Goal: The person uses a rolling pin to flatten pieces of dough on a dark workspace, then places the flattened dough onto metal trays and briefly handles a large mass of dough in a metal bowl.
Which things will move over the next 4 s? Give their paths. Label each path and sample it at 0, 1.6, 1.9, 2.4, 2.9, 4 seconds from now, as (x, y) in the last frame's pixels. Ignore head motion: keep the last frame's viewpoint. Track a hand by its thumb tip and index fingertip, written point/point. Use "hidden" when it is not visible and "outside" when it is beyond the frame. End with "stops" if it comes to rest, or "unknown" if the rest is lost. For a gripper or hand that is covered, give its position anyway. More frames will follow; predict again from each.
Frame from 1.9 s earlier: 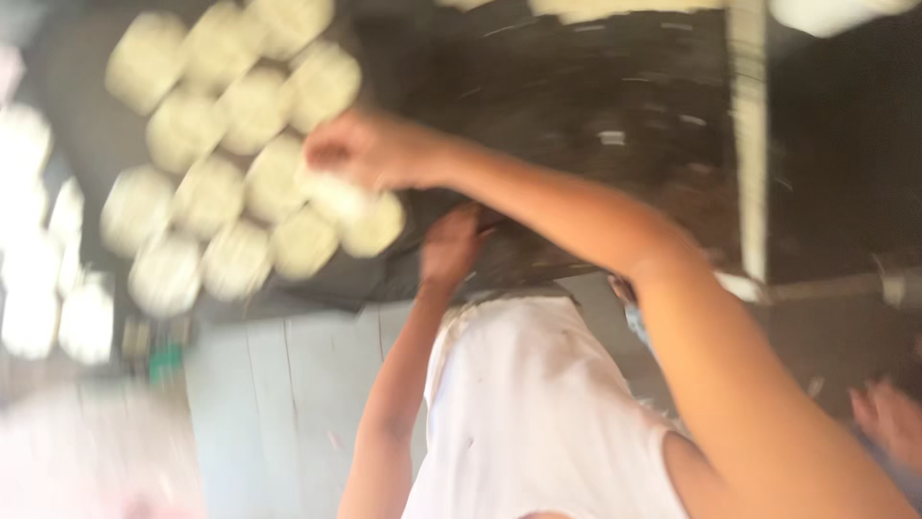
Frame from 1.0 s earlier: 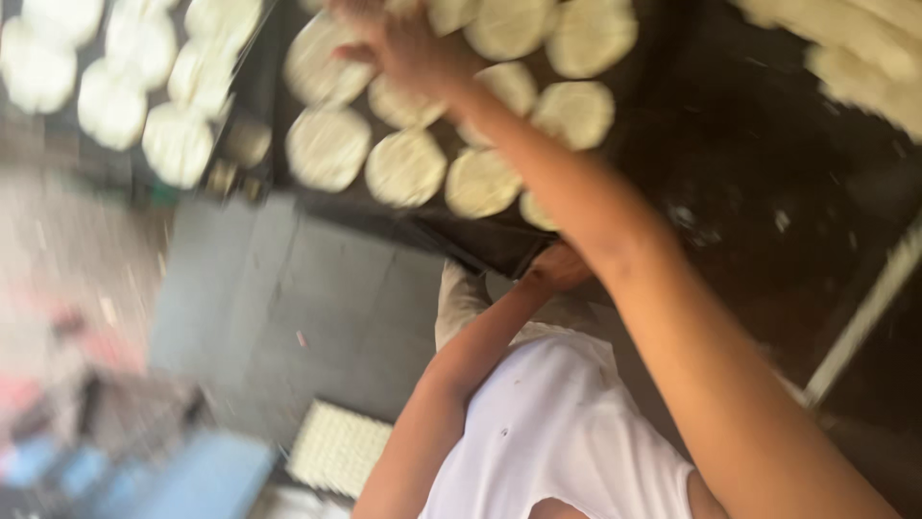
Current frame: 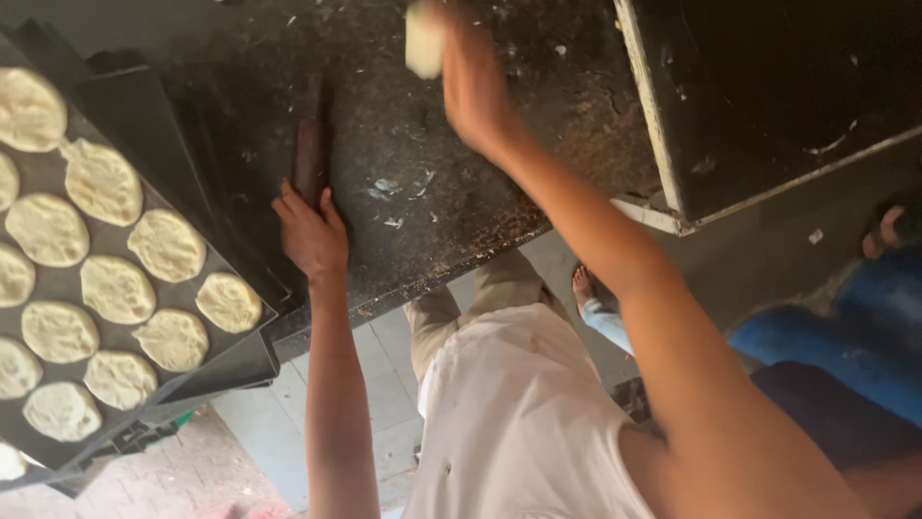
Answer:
dark wooden rolling pin: (310, 159) (373, 112) (351, 179) (371, 193) hidden hidden
metal tray of dough rounds: (86, 267) (86, 267) (86, 267) (86, 267) (86, 267) outside
piece of dough: (424, 39) (381, 127) (384, 134) (80, 260) hidden hidden
left hand: (326, 187)/(283, 178) (363, 121)/(323, 97) (359, 214)/(323, 200) (371, 245)/(347, 213) (386, 253)/(378, 217) outside
right hand: (433, 66)/(420, 30) (403, 60)/(398, 51) (387, 107)/(394, 76) (99, 259)/(104, 251) (52, 245)/(40, 232) (314, 215)/(332, 194)

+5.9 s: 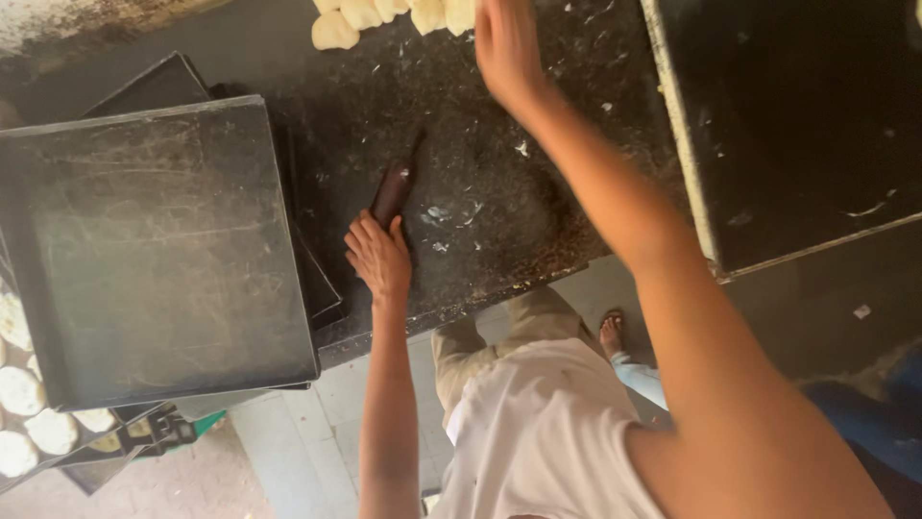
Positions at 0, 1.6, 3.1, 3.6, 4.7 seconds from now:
dark wooden rolling pin: (393, 190) (455, 150) (399, 229) (381, 192) (426, 165)
left hand: (397, 214)/(365, 208) (444, 163)/(403, 132) (404, 256)/(380, 245) (389, 210)/(354, 204) (422, 187)/(391, 180)

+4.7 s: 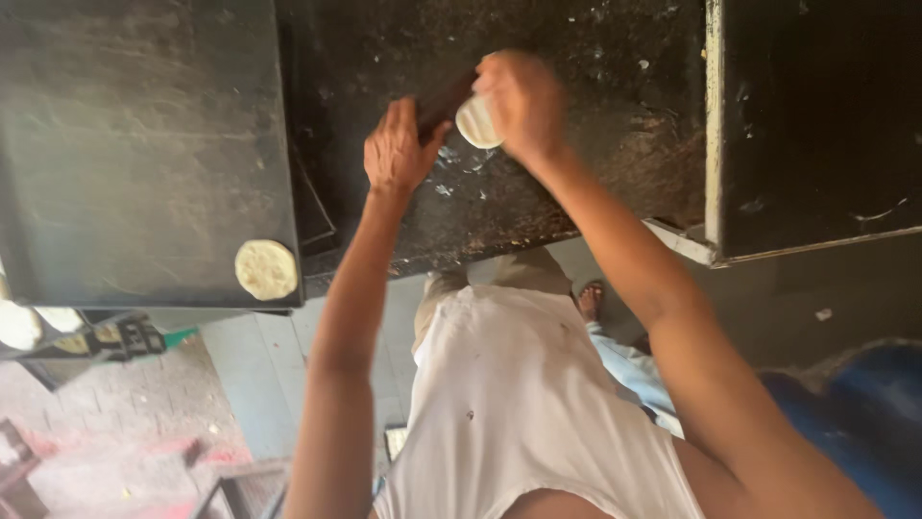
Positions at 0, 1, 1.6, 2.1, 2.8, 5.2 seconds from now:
dark wooden rolling pin: (447, 98) (399, 172) (426, 158) (402, 110) (411, 107) (416, 170)
piece of dough: (481, 120) (456, 177) (258, 197) stops
piece of dough: hidden hidden hidden hidden (471, 103) (247, 124)
left hand: (439, 121)/(406, 109) (404, 204)/(372, 192) (417, 192)/(396, 169) (408, 144)/(372, 131) (407, 148)/(373, 121) (411, 194)/(378, 174)
right hand: (487, 98)/(478, 82) (411, 172)/(419, 168) (272, 226)/(260, 211) unknown

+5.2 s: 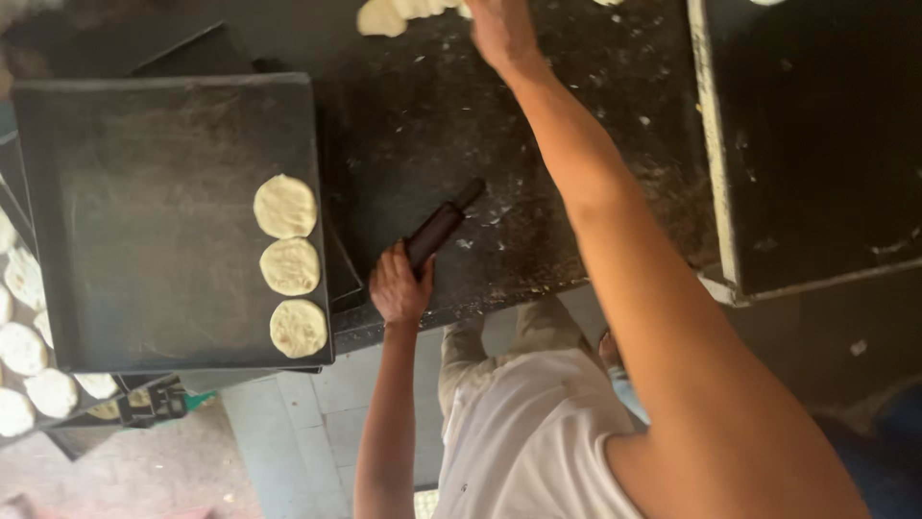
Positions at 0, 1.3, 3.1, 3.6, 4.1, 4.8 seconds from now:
dark wooden rolling pin: (435, 232) (481, 160) (430, 233) (429, 237) (414, 195) (427, 188)
piece of dough: hidden hidden hidden hidden outside (479, 144)
left hand: (431, 254)/(400, 239) (469, 174)/(438, 151) (426, 258)/(397, 240) (428, 260)/(399, 243) (419, 228)/(387, 215) (427, 227)/(397, 205)
right hand: (475, 14)/outside (527, 118)/(522, 100) (274, 145)/(287, 140) (308, 163)/(301, 138) outside (501, 155)/(476, 132)

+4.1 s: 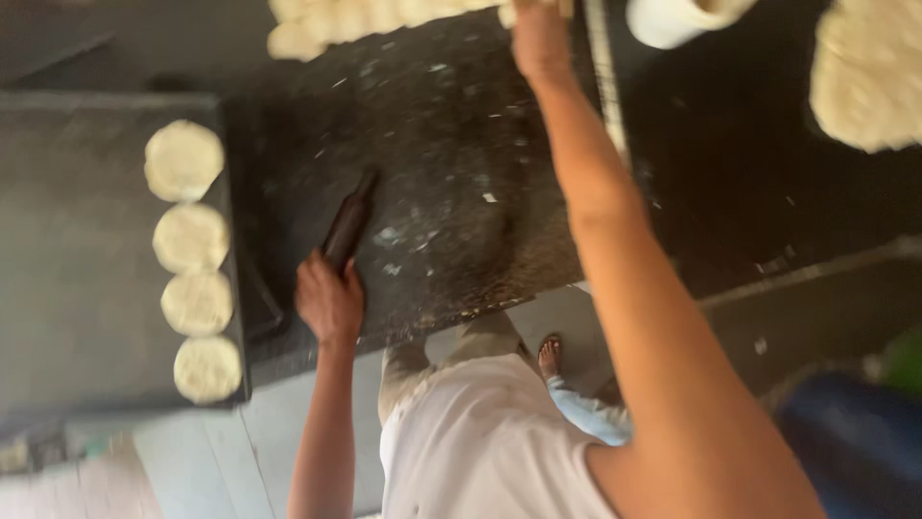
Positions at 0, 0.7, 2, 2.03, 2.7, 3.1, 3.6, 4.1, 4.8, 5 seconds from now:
dark wooden rolling pin: (347, 228) (355, 227) (406, 176) (409, 190) (381, 232) (365, 256) (356, 220) (343, 207) (339, 215) (339, 215)
piece of dough: (519, 12) (413, 178) (419, 202) (419, 202) (272, 333) (138, 371) stops
piece of dough: hidden hidden hidden hidden hidden hidden hidden (473, 106) (445, 182) (447, 180)
left hand: (352, 261)/(318, 249) (363, 259)/(330, 238) (402, 186)/(369, 163) (404, 190)/(371, 164) (361, 289)/(334, 283) (365, 285)/(350, 263) (358, 244)/(325, 235) (352, 234)/(315, 231) (435, 209)/(413, 165) (432, 210)/(403, 162)
right hand: (524, 13)/outside (436, 188)/(410, 166) (438, 133)/(431, 118) (444, 143)/(436, 125) (250, 318)/(262, 317) (127, 361)/(100, 357) (480, 97)/(476, 80) (489, 142)/(480, 132) (441, 168)/(437, 163) (514, 202)/(507, 193)

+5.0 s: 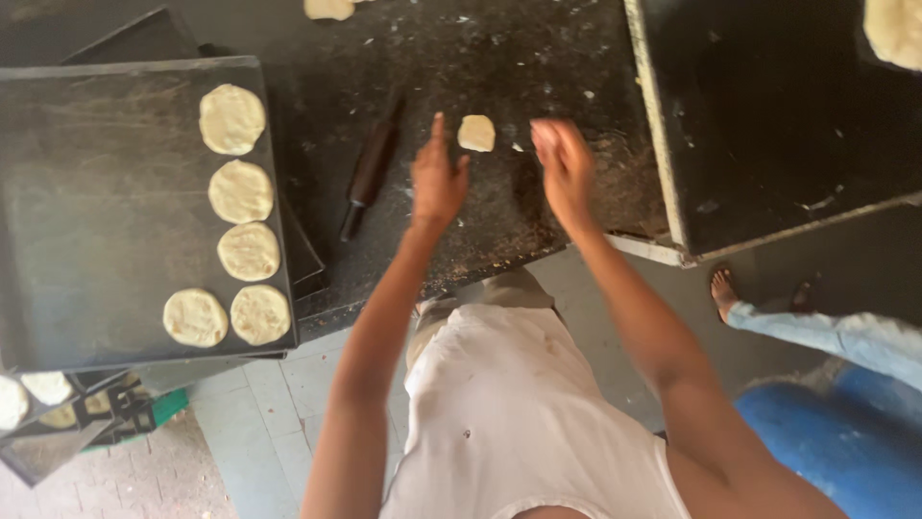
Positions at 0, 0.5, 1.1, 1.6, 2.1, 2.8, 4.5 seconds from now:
dark wooden rolling pin: (372, 164) (365, 146) (362, 147) (368, 140) (428, 171) (362, 193) (377, 146)
piece of dough: (477, 133) (477, 133) (448, 154) (435, 160) (442, 165) (436, 171) (177, 241)
left hand: (464, 163)/(435, 113) (369, 183)/(333, 155) (367, 187)/(333, 161) (372, 186)/(338, 160) (422, 181)/(393, 152) (375, 221)/(343, 218) (381, 176)/(348, 162)
right hand: (546, 147)/(538, 139) (615, 215)/(590, 205) (454, 169)/(438, 133) (434, 186)/(416, 138) (454, 118)/(447, 106) (422, 170)/(430, 154) (511, 58)/(508, 28)

